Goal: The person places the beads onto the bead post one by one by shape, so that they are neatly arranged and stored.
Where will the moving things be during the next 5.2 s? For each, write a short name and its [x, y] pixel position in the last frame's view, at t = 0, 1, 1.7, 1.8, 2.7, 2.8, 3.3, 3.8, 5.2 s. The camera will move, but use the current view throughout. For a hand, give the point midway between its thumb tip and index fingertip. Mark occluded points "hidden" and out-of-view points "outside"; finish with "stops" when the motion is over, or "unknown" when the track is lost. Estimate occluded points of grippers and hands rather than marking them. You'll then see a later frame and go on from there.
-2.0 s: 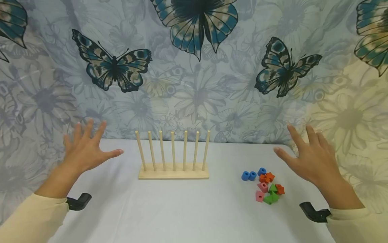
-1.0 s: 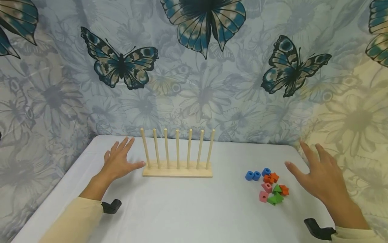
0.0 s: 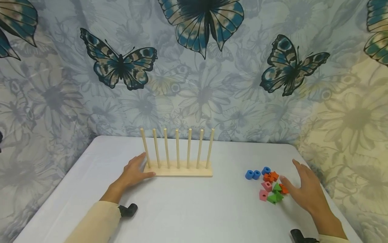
orange star bead: [284, 189] [284, 189] [286, 188] [287, 187] [289, 177] [289, 173] [281, 160] [254, 144] [157, 116]
right hand: [294, 169] [293, 182] [292, 190] [293, 190] [294, 178] [295, 175] [286, 163] [258, 148] [159, 117]

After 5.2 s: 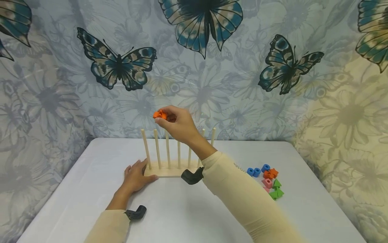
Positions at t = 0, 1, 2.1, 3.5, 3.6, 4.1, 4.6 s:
orange star bead: [160, 115] [142, 126] [145, 137] [150, 165] stops
right hand: [161, 117] [143, 127] [149, 136] [159, 162] [160, 162] [169, 158] [190, 152]

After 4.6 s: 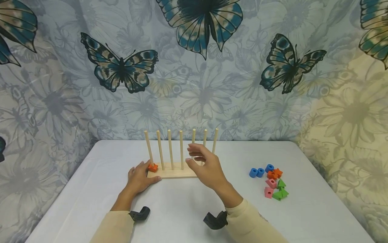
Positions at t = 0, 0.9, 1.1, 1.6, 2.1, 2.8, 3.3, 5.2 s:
orange star bead: [272, 175] [272, 175] [272, 175] [272, 175] [272, 175] [272, 175] [272, 175] [263, 135]
right hand: [192, 153] [242, 155] [254, 154] [282, 152] [285, 159] [285, 169] [278, 172] [267, 136]

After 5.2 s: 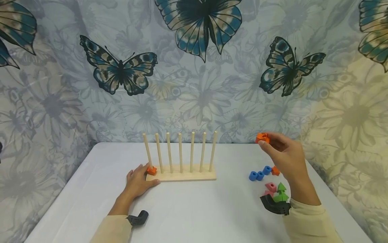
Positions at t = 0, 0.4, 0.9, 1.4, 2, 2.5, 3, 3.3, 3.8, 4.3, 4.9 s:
orange star bead: [263, 138] [231, 130] [193, 120] [165, 120] [148, 122] [142, 130] [144, 132] [144, 136] [146, 141] [148, 149] [150, 159]
right hand: [266, 139] [234, 131] [196, 121] [167, 120] [150, 123] [144, 129] [146, 132] [148, 135] [150, 136] [152, 148] [155, 157]

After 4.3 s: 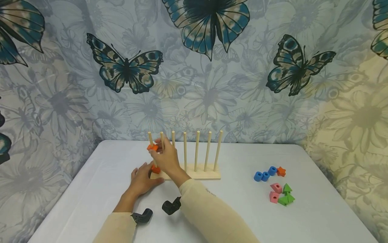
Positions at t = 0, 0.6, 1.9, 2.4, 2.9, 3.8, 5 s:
orange star bead: [153, 148] [154, 157] [155, 164] stops
right hand: [157, 146] [159, 156] [169, 159] [183, 158] [208, 153] [301, 136] [287, 167]

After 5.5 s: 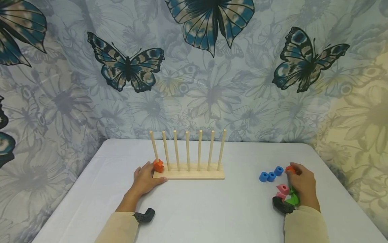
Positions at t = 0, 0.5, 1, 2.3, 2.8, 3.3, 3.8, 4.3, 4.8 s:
orange star bead: [290, 169] [294, 170] [300, 170] [300, 141] [272, 139] [229, 133] [187, 126] [162, 124] [151, 126]
right hand: [297, 168] [305, 167] [307, 167] [304, 136] [278, 137] [234, 134] [191, 126] [164, 123] [154, 125]

